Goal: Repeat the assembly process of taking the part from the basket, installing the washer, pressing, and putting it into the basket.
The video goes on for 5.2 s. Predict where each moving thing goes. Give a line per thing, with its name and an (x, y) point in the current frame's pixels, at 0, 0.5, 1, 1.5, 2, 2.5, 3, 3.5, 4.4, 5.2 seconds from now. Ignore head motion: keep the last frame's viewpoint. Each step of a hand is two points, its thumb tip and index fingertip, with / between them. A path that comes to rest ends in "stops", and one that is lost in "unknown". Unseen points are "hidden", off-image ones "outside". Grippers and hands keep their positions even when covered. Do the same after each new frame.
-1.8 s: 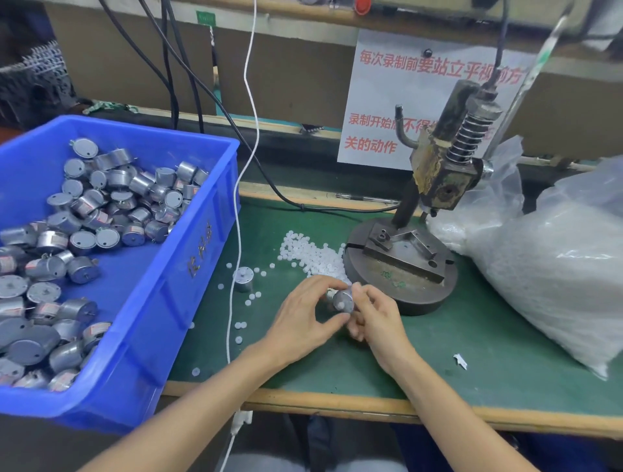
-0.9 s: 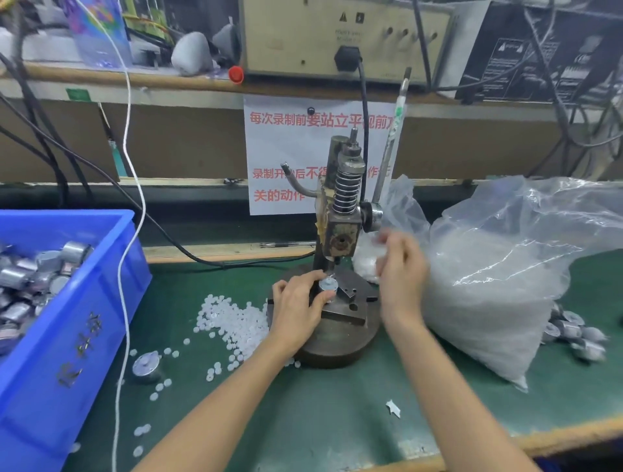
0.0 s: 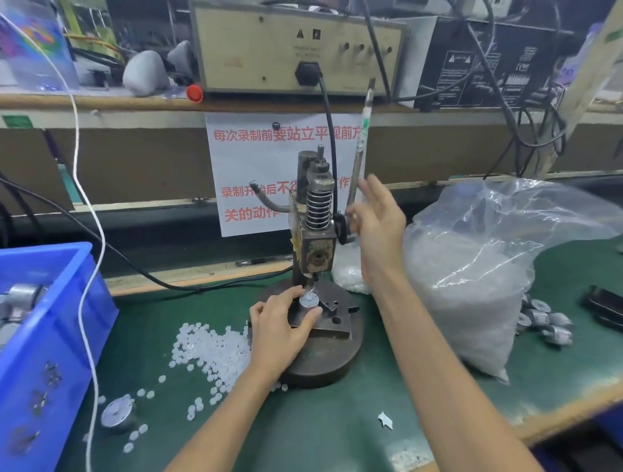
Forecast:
small silver cylindrical motor: (309, 302) (311, 318) (496, 429) outside hidden hidden hidden hidden hidden hidden
small silver cylindrical motor: hidden hidden hidden hidden hidden hidden hidden hidden (200, 364) (244, 394)
left hand: (317, 304)/(306, 286) (322, 324)/(309, 309) (504, 450)/(500, 421) outside outside/(555, 464) (312, 353)/(323, 329) outside outside (157, 385)/(173, 375) (231, 412)/(230, 416)
right hand: (358, 208)/(363, 179) (330, 323)/(321, 317) (496, 422)/(485, 416) outside (579, 457)/(563, 446) (343, 308)/(333, 309) outside outside (185, 379)/(185, 357) (243, 398)/(238, 384)

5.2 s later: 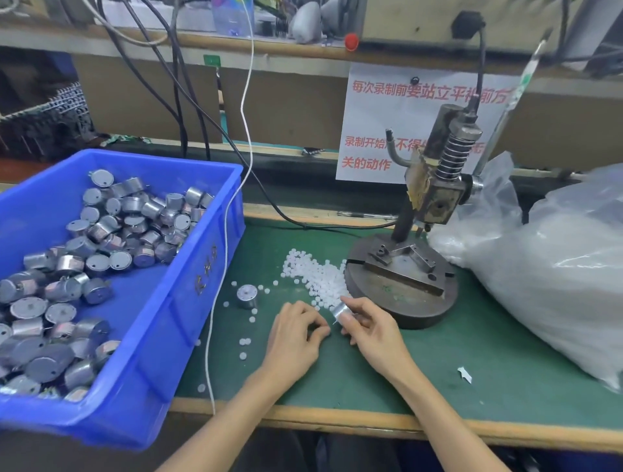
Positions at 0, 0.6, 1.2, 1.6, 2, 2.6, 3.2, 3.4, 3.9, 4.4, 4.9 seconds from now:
metal press lever: (512, 102) (512, 102) (512, 102) (512, 102) (512, 102) (509, 107) (540, 113) (504, 114) stops
small silver cylindrical motor: (341, 311) (335, 317) (332, 320) (376, 286) (404, 259) (408, 255) (408, 256) (408, 255) (446, 305) outside outside
left hand: (328, 321)/(326, 324) (306, 309)/(310, 312) (306, 313)/(312, 313) (383, 294)/(375, 280) (409, 260)/(403, 246) (412, 260)/(405, 245) (413, 259)/(405, 244) (413, 259)/(404, 242) (445, 320)/(444, 298) outside outside
right hand: (340, 314)/(337, 302) (330, 320)/(328, 311) (329, 328)/(325, 316) (390, 282)/(375, 284) (410, 272)/(409, 263) (514, 103)/(516, 92) (510, 137)/(527, 112) (486, 199)/(499, 178) (450, 303)/(443, 305) outside outside

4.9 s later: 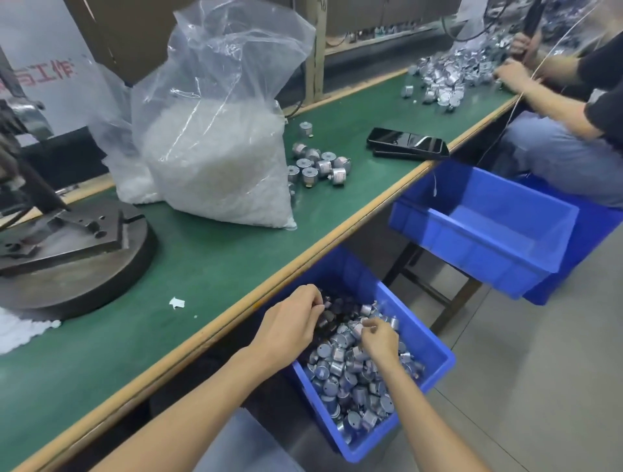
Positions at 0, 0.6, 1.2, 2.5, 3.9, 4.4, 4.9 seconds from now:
small silver cylindrical motor: hidden hidden hidden outside outside outside (41, 246)
left hand: (322, 301)/(318, 307) (150, 220)/(128, 230) outside outside outside outside (48, 244)/(36, 223)
right hand: (367, 330)/(361, 325) (193, 200)/(186, 216) outside outside outside outside (69, 258)/(61, 256)

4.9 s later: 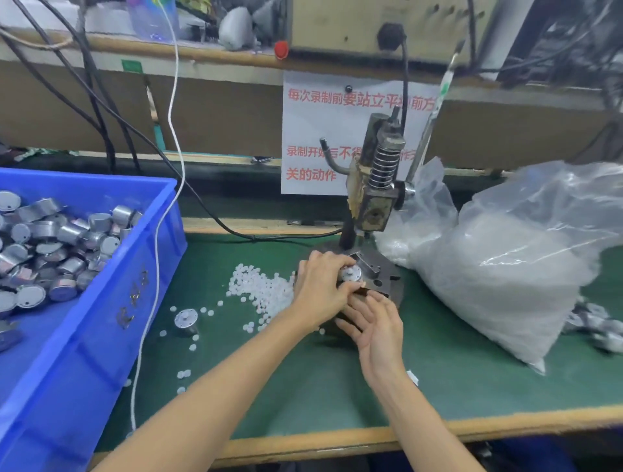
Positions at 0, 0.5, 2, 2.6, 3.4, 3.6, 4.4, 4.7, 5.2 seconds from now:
small silver cylindrical motor: (350, 274) (355, 260) (527, 442) hidden hidden hidden hidden hidden hidden
small silver cylindrical motor: hidden hidden hidden hidden hidden hidden hidden (92, 241) (249, 340)
left hand: (358, 277)/(355, 257) (357, 261)/(349, 248) (522, 453)/(517, 426) outside/(552, 470) (334, 289)/(342, 265) (209, 255)/(216, 223) (33, 328)/(27, 343) (91, 235)/(76, 242) (205, 369)/(190, 349)
right hand: (367, 295)/(366, 292) (430, 194)/(431, 187) (522, 419)/(513, 435) outside (364, 286)/(358, 273) (234, 261)/(226, 246) (23, 330)/(44, 311) (68, 248)/(78, 232) (246, 338)/(241, 331)

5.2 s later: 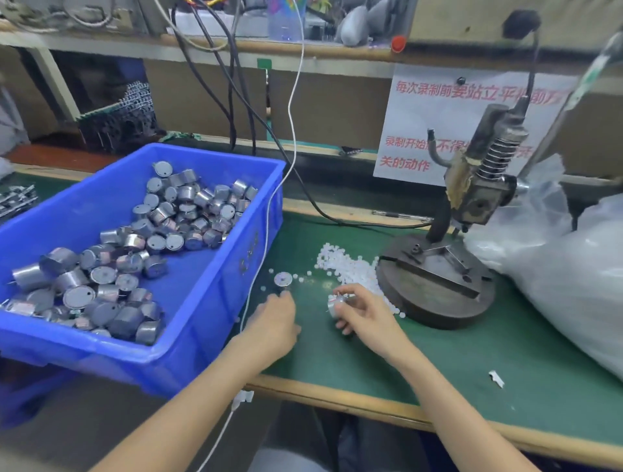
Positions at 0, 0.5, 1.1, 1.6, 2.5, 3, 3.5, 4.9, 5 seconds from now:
small silver cylindrical motor: (337, 307) (367, 305) (353, 309) (351, 311) (369, 306) (439, 270) (443, 254) (478, 291) (507, 315)
left hand: (296, 324)/(285, 305) (336, 310)/(343, 310) (325, 314)/(331, 292) (342, 318)/(340, 299) (368, 318)/(382, 278) (449, 280)/(433, 262) (456, 260)/(443, 242) (486, 299)/(478, 279) (508, 327)/(511, 306)
right hand: (334, 305)/(330, 298) (367, 304)/(365, 293) (354, 307)/(351, 301) (352, 309)/(349, 303) (369, 288)/(368, 299) (466, 290)/(456, 288) (548, 194)/(536, 191) (492, 301)/(480, 297) (511, 315)/(497, 319)

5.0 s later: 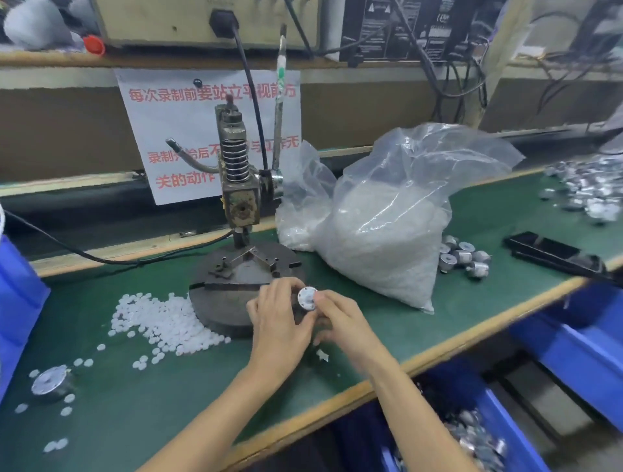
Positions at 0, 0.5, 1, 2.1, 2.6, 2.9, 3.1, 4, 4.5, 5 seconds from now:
small silver cylindrical motor: (308, 299) (460, 408) (472, 455) hidden hidden hidden hidden hidden hidden hidden
left hand: (313, 308)/(306, 291) (461, 418)/(461, 403) (452, 464)/(461, 433) (102, 268)/(118, 209) outside outside outside (67, 445)/(49, 447) (153, 365)/(149, 365) (135, 369)/(141, 362)
right hand: (311, 296)/(301, 306) (457, 387)/(455, 408) (469, 453)/(474, 461) (114, 239)/(103, 242) outside outside outside (139, 367)/(141, 352) (151, 366)/(135, 349) (153, 365)/(134, 351)

